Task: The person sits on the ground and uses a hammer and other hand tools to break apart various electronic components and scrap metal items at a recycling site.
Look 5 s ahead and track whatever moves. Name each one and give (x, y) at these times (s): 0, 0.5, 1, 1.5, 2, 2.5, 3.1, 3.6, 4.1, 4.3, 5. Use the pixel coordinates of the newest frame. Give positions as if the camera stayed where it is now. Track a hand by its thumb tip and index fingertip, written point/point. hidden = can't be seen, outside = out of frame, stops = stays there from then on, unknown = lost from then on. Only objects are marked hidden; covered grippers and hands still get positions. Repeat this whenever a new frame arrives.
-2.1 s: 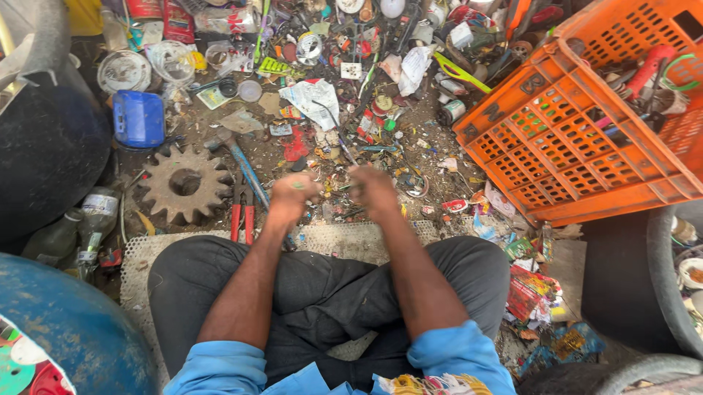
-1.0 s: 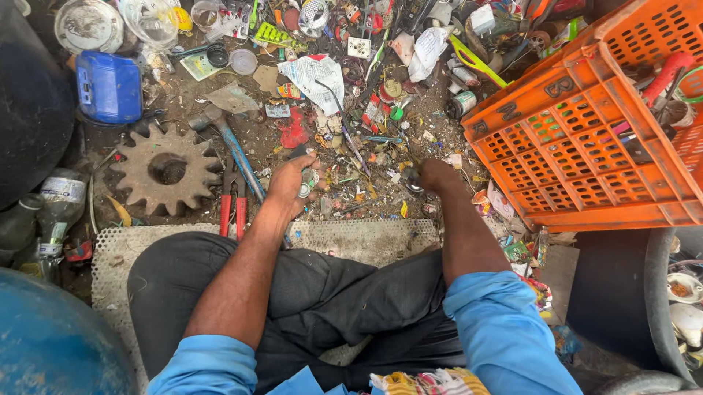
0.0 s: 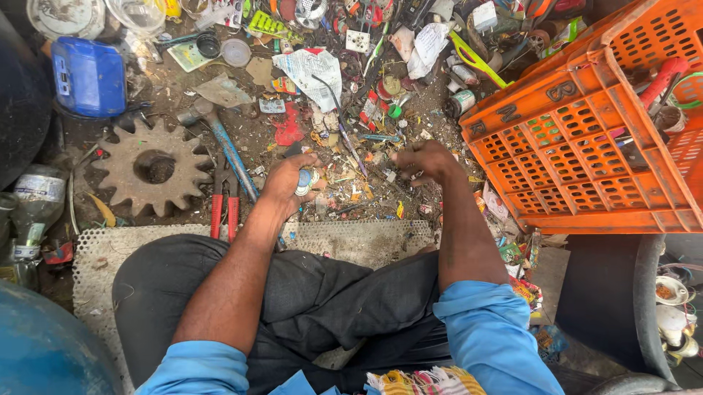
green bottle cap: (394, 111) (394, 111) (394, 111) (381, 119) (365, 128) (295, 176) (297, 186) (297, 190) (244, 198) outside hidden
bunch of small caps: (306, 181) (305, 181) (296, 173) (294, 168) (296, 171) (294, 162) (298, 170) (292, 177) hidden hidden hidden
beige plastic piece: hidden hidden hidden hidden hidden hidden (312, 164) (304, 170) (241, 168) hidden hidden
left hand: (311, 156)/(318, 164) (310, 154)/(317, 164) (293, 143)/(303, 149) (283, 132)/(301, 145) (285, 138)/(297, 141) (289, 141)/(298, 143) (303, 144)/(304, 147) (295, 155)/(295, 153) (204, 151)/(230, 145) outside (230, 129)/(229, 131)
right hand: (404, 162)/(411, 168) (411, 154)/(423, 149) (384, 126)/(387, 114) (393, 126)/(388, 120) (367, 132)/(368, 128) (330, 144)/(338, 145) (328, 153)/(329, 159) (333, 171)/(326, 173) (327, 171)/(322, 172) (326, 170)/(323, 170) (279, 161)/(290, 147)

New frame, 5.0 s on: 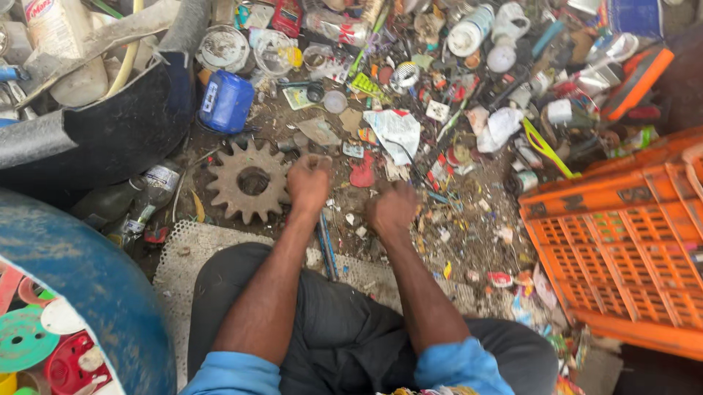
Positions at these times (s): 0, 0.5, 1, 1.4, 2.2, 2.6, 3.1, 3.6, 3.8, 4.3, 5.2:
flat red plastic piece: (362, 171) (392, 165) (367, 185) (297, 206) (356, 191) (360, 201) (357, 199) (357, 207) (354, 205) (356, 206) (358, 201)
white curved plastic ring: (397, 209) (397, 209) (397, 209) (397, 209) (397, 209) (397, 209) (417, 178) (361, 194) (359, 191) (353, 200) (349, 199)
thin purple pen: (423, 194) (423, 194) (423, 194) (423, 194) (423, 194) (421, 194) (419, 194) (417, 193) (445, 189) (404, 193) (404, 193)
blue plastic stick: (437, 197) (437, 197) (437, 197) (437, 197) (437, 197) (437, 197) (437, 197) (437, 197) hidden hidden (333, 212)
left hand: (327, 159)/(325, 160) (330, 158)/(326, 157) (360, 180)/(357, 171) (202, 122)/(203, 116) (352, 166)/(353, 163) (360, 166)/(366, 177) (355, 164)/(361, 174) (358, 173)/(364, 175) (355, 175)/(364, 174) (352, 177)/(361, 175) (354, 180)/(358, 175)
right hand: (359, 194)/(370, 183) (405, 174)/(402, 181) (387, 200)/(382, 212) (313, 210)/(315, 216) (424, 206)/(420, 193) (403, 193)/(405, 189) (414, 191)/(420, 187) (418, 205)/(422, 203) (451, 193)/(446, 192) (438, 190)/(442, 190) (421, 178)/(422, 172)

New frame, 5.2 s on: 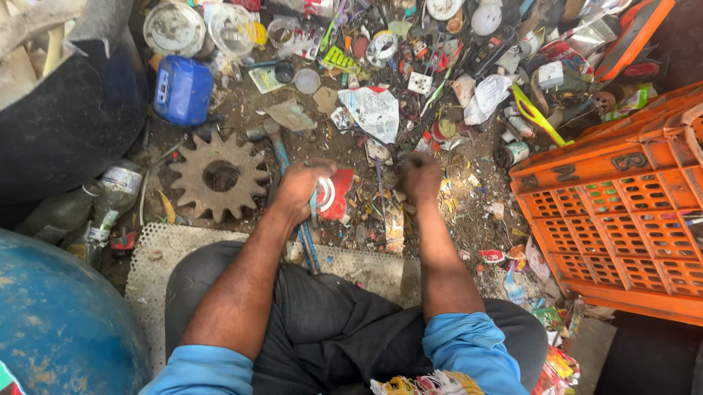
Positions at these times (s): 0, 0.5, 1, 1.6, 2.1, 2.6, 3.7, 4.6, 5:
blue plastic stick: (313, 205) (315, 208) (314, 207) (314, 207) (307, 218) (309, 224) (320, 217) (319, 217) (313, 216)
left hand: (331, 171)/(335, 166) (328, 175)/(334, 165) (325, 178)/(331, 164) (326, 178)/(331, 162) (319, 176)/(320, 170) (318, 171)/(321, 169) (333, 166)/(335, 170) (333, 163)/(335, 165) (326, 168)/(328, 165)
right hand: (404, 163)/(405, 157) (408, 193)/(418, 178) (416, 180)/(420, 169) (435, 170)/(436, 167) (512, 206)/(492, 213) (399, 210)/(403, 199) (657, 180)/(640, 169) (447, 212)/(453, 207) (463, 223)/(466, 212)

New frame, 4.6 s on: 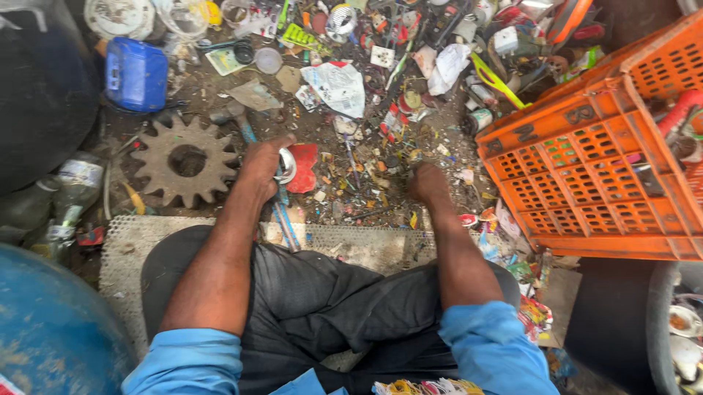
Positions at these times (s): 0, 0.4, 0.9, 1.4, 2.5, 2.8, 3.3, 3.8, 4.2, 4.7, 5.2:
flat red plastic piece: (303, 168) (298, 167) (291, 166) (261, 144) (272, 150) (276, 152) (278, 149) (280, 156) (284, 154) stops
white curved plastic ring: (286, 166) (281, 167) (276, 167) (249, 153) (258, 158) (263, 158) (264, 156) (266, 161) (270, 160) stops
blue plastic stick: (283, 194) (278, 193) (280, 189) (266, 178) (272, 182) (274, 182) (273, 180) (276, 186) stops
left hand: (291, 138)/(294, 140) (285, 145)/(287, 142) (278, 145)/(276, 139) (240, 128)/(240, 129) (252, 132)/(252, 129) (255, 131)/(256, 126) (261, 133)/(259, 127) (262, 135)/(261, 128) (267, 135)/(266, 129) stops
right hand: (412, 181)/(418, 175) (426, 187)/(429, 177) (327, 173)/(326, 152) (282, 169)/(277, 151) (328, 108)/(328, 96) (325, 192)/(317, 171) (327, 214)/(332, 207) (351, 191)/(353, 184) (342, 198)/(340, 198) (349, 188)/(346, 177) (355, 177)/(350, 172)

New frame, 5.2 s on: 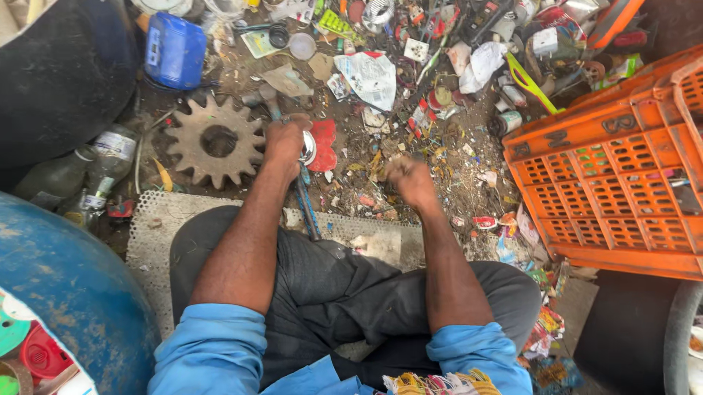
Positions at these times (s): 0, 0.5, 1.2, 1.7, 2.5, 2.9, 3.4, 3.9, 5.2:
flat red plastic piece: (323, 145) (326, 146) (330, 146) (343, 165) (673, 117) outside stops
white curved plastic ring: (308, 147) (310, 149) (313, 146) (324, 159) (652, 101) outside hidden hidden hidden
blue plastic stick: (304, 173) (308, 174) (311, 171) (314, 177) (301, 88) stops
left hand: (307, 124)/(306, 119) (311, 124)/(309, 121) (313, 120)/(315, 118) (326, 120)/(333, 133) (623, 70)/(632, 72) (410, 137)/(417, 126) (290, 131)/(292, 127) (308, 130)/(308, 129) (323, 129)/(322, 128)
right hand: (387, 171)/(382, 166) (391, 190)/(392, 184) (387, 210)/(384, 208) (372, 163)/(376, 157) (397, 209)/(395, 197) (415, 167)/(415, 153) (421, 164)/(414, 153) (378, 188)/(378, 178) (354, 167)/(354, 161)

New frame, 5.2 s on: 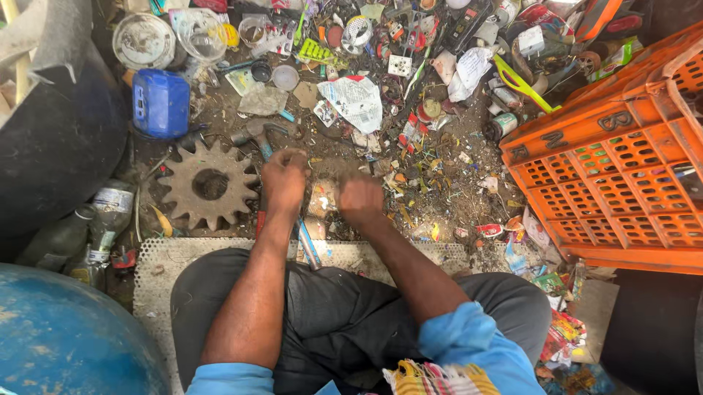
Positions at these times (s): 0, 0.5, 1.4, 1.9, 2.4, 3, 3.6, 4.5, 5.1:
dirty off-white flat scrap: (366, 139) (366, 139) (366, 139) (366, 139) (366, 139) (366, 139) (392, 161) (332, 314) hidden
dark wire bundle: hidden hidden hidden hidden hidden hidden hidden (396, 201) (385, 177)
left hand: (303, 154)/(303, 152) (300, 157)/(300, 154) (323, 170)/(324, 172) (317, 165)/(324, 177) (313, 166)/(316, 170) (309, 165)/(316, 167) (311, 164)/(316, 164) (371, 220)/(355, 232) (362, 253)/(342, 250)
right hand: (341, 186)/(341, 180) (373, 169)/(379, 164) (377, 168)/(382, 160) (358, 171)/(364, 167) (381, 169)/(379, 163) (365, 147)/(376, 147) (399, 166)/(417, 163) (342, 305)/(335, 296) (379, 200)/(368, 164)

